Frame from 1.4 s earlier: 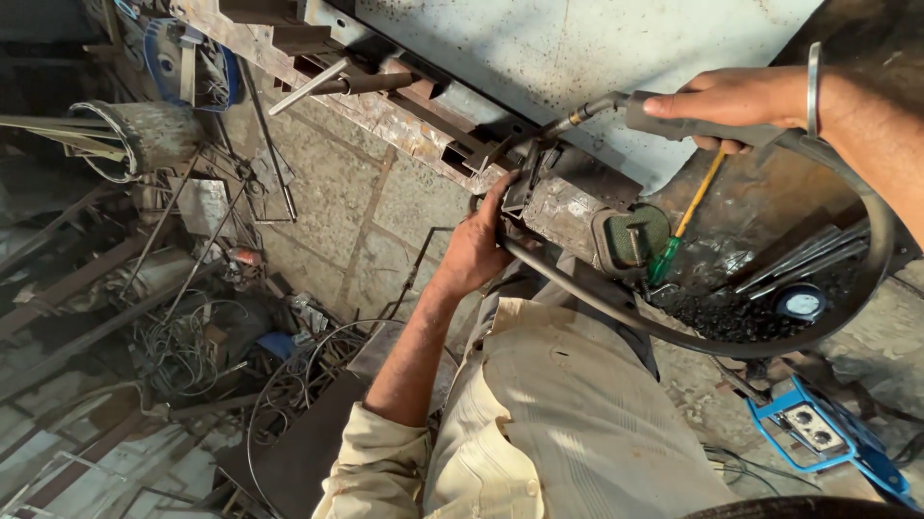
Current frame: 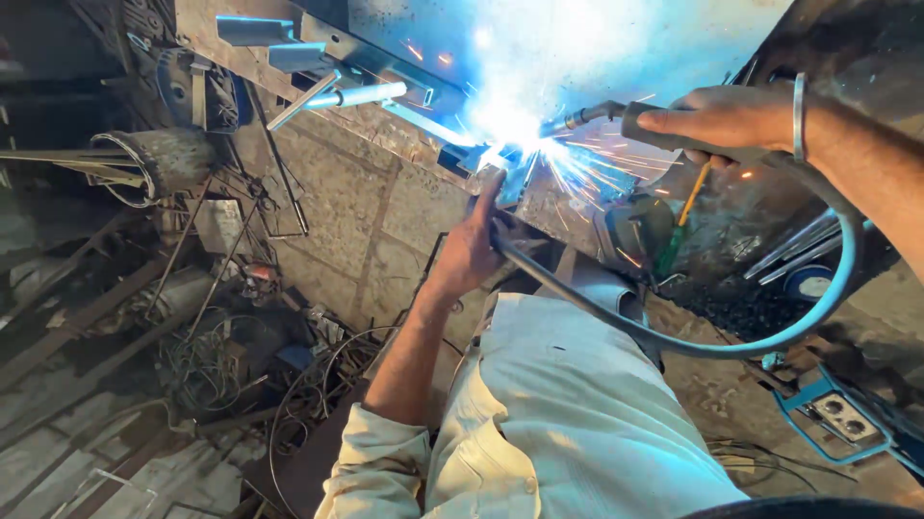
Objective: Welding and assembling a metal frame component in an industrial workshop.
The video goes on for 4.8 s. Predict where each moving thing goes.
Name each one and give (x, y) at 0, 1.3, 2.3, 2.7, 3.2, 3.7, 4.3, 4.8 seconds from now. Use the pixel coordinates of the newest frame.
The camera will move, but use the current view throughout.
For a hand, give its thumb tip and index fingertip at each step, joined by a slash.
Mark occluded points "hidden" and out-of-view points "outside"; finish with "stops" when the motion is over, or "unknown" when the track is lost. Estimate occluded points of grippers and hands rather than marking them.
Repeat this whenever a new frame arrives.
MIG welding torch with black cable: (645, 121) (652, 112) (720, 107) (726, 97) (724, 90) (724, 91) (735, 93) (738, 87)
left hand: (512, 243)/(497, 173) (498, 242)/(481, 162) (485, 236)/(490, 167) (485, 238)/(489, 165) (480, 235)/(486, 163) (476, 226)/(479, 177) (481, 226)/(489, 160) (482, 225)/(481, 200)
right hand: (644, 127)/(693, 157) (660, 120)/(675, 155) (718, 118)/(709, 157) (719, 113)/(708, 164) (720, 105)/(705, 154) (714, 108)/(705, 166) (730, 106)/(709, 150) (727, 105)/(713, 167)

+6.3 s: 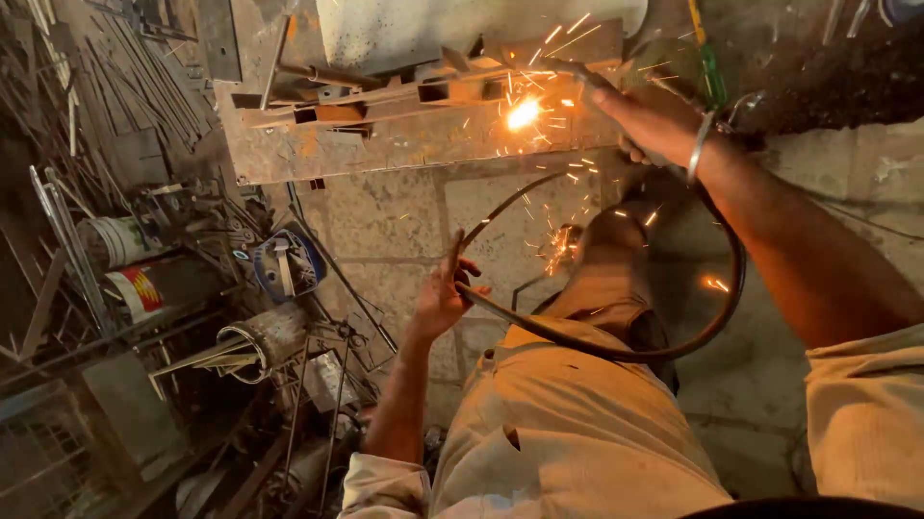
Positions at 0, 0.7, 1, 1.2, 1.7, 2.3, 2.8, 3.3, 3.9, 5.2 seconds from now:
MIG welding torch with black cable: (598, 84) (908, 71) (714, 187) (540, 239) (484, 201) (489, 182) stops
left hand: (488, 291)/(460, 232) (496, 268)/(483, 239) (507, 249)/(500, 216) (480, 222)/(474, 192) (475, 217)/(476, 182) (469, 198)/(484, 173) (478, 199)/(493, 170) (475, 201)/(493, 169) (476, 201)/(491, 171) (478, 202)/(499, 171)
right hand: (600, 96)/(626, 139) outside/(874, 155) (703, 250)/(691, 243) (538, 276)/(562, 250) (473, 224)/(505, 219) (477, 201)/(511, 206) (482, 200)/(518, 206) (479, 204)/(508, 213) stops

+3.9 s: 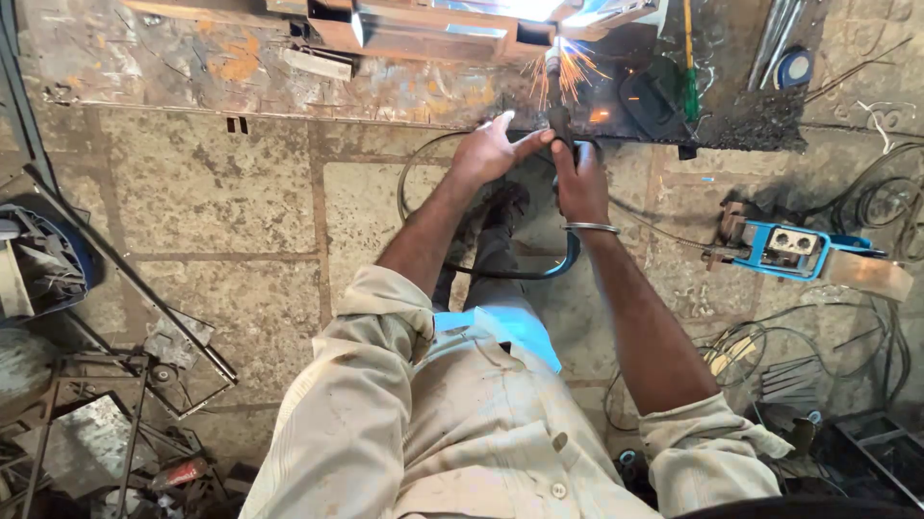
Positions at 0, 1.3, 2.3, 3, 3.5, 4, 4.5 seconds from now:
MIG welding torch with black cable: (560, 120) (559, 119) (562, 119) (557, 118) (792, 193) (865, 59) outside
left hand: (550, 139)/(501, 111) (544, 142)/(502, 112) (548, 141)/(500, 110) (545, 138)/(501, 115) (435, 191)/(411, 172) (378, 209)/(358, 201) (370, 211)/(349, 199)
right hand: (557, 142)/(565, 155) (555, 143)/(561, 157) (556, 143)/(560, 156) (552, 140)/(558, 152) (807, 197)/(766, 210) outside outside

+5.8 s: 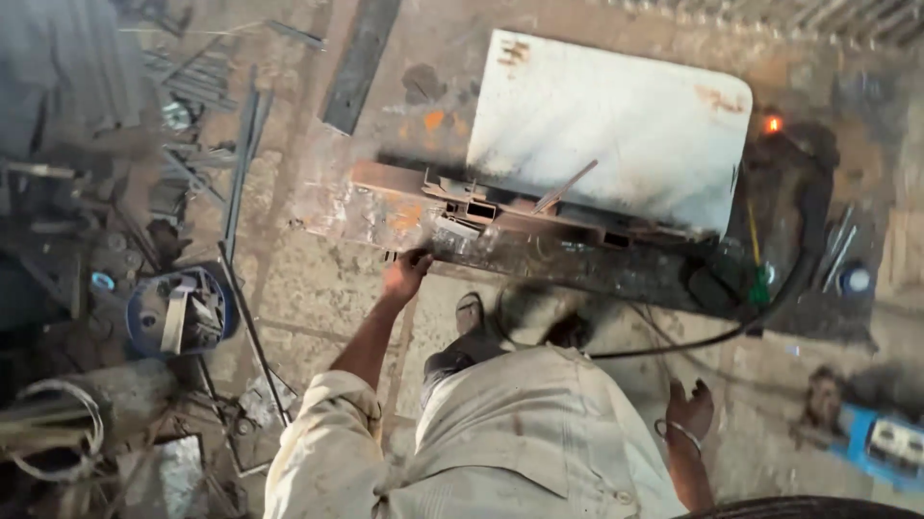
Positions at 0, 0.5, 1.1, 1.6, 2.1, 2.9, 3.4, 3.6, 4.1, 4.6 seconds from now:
MIG welding torch with black cable: (816, 195) (816, 195) (816, 195) (816, 195) (816, 195) (724, 218) (813, 382) (713, 397) (513, 403) (430, 243)
flat steel bracket with rounded end: hidden hidden hidden hidden (856, 261) (332, 272) (431, 20) (485, 73) (553, 158) (547, 195)
left hand: (431, 257)/(425, 252) (451, 259)/(449, 253) (458, 259)/(453, 250) (545, 297)/(529, 285) (865, 306)/(876, 259) (340, 263)/(326, 290) (453, 36)/(442, 23) (492, 88)/(500, 83) (554, 170)/(556, 161) (543, 206)/(548, 202)
right hand: (674, 378)/(699, 379) (679, 359)/(712, 355) (776, 263)/(780, 268) (773, 206)/(788, 210) (842, 273)/(854, 275) (712, 238)/(714, 231) (796, 397)/(784, 394) (703, 418)/(686, 403) (493, 410)/(497, 403) (410, 256)/(423, 259)

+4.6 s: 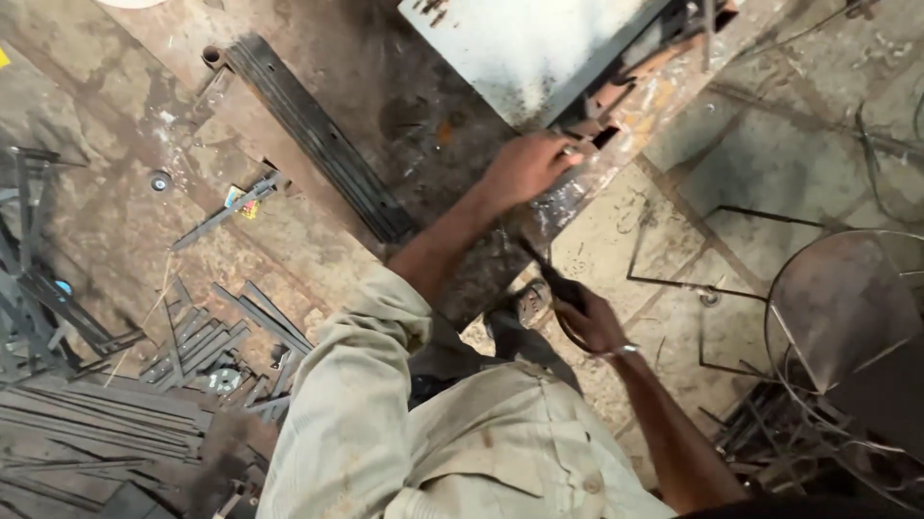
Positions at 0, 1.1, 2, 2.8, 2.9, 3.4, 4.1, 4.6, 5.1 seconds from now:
MIG welding torch with black cable: (560, 284) (485, 188) (485, 188) (476, 199) (492, 208) (609, 322) (628, 253) (606, 250) (604, 249)
flat steel bracket with rounded end: (569, 150) (616, 196) (624, 189) (624, 194) (625, 193) (655, 178) (692, 150) (682, 152) (679, 156)
left hand: (581, 161)/(574, 151) (609, 208)/(594, 193) (592, 210)/(590, 191) (592, 215)/(577, 196) (586, 214)/(571, 194) (599, 195)/(596, 173) (618, 169)/(627, 142) (609, 172)/(609, 151) (607, 179)/(615, 151)
right hand: (557, 303)/(560, 290) (606, 193)/(614, 208) (634, 183)/(634, 179) (470, 240)/(482, 212) (472, 229)/(479, 205) (580, 346)/(583, 322) (612, 257)/(603, 272) (590, 256)/(592, 271) (587, 254)/(589, 269)

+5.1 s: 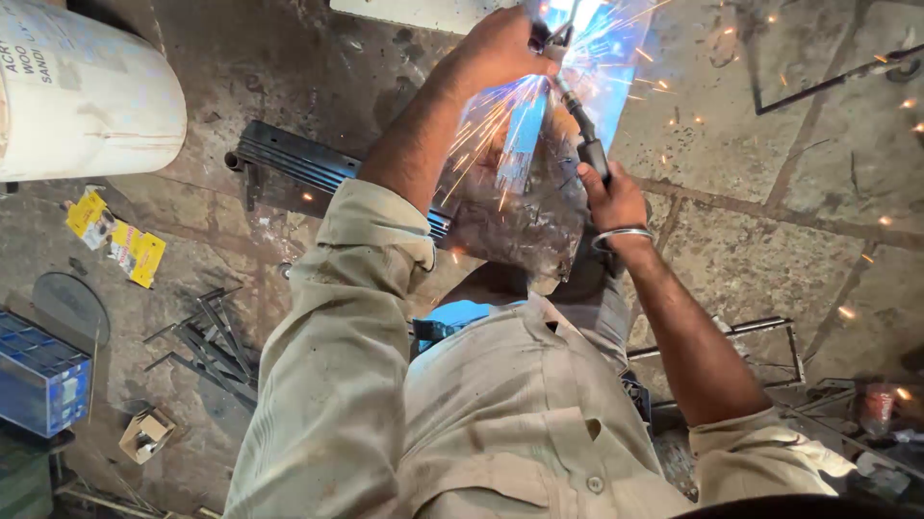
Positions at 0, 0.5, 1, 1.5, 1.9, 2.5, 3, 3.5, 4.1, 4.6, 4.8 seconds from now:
MIG welding torch with black cable: (592, 153) (613, 158) (751, 290) (549, 290) (552, 251) (554, 225) (537, 251) (530, 237) (541, 223) (529, 208) (524, 211)
flat steel bracket with rounded end: (556, 39) (554, 43) (598, 150) stops
left hand: (553, 69)/(547, 26) (557, 78)/(547, 57) (504, 146)/(485, 105) (517, 199)/(516, 175) (546, 235)/(548, 189) (546, 198)/(562, 178) (534, 225)/(554, 224) (527, 215)/(543, 216) (537, 200)/(557, 199) (525, 190)/(543, 198) (518, 192)/(536, 202)
right hand: (578, 167)/(598, 175) (599, 173)/(609, 184) (744, 303)/(706, 278) (558, 314)/(562, 278) (544, 285)/(575, 262) (543, 262)/(580, 245) (533, 287)/(561, 264) (521, 275)/(551, 255) (534, 256)/(561, 240) (524, 244)/(549, 229) (519, 246)/(542, 229)

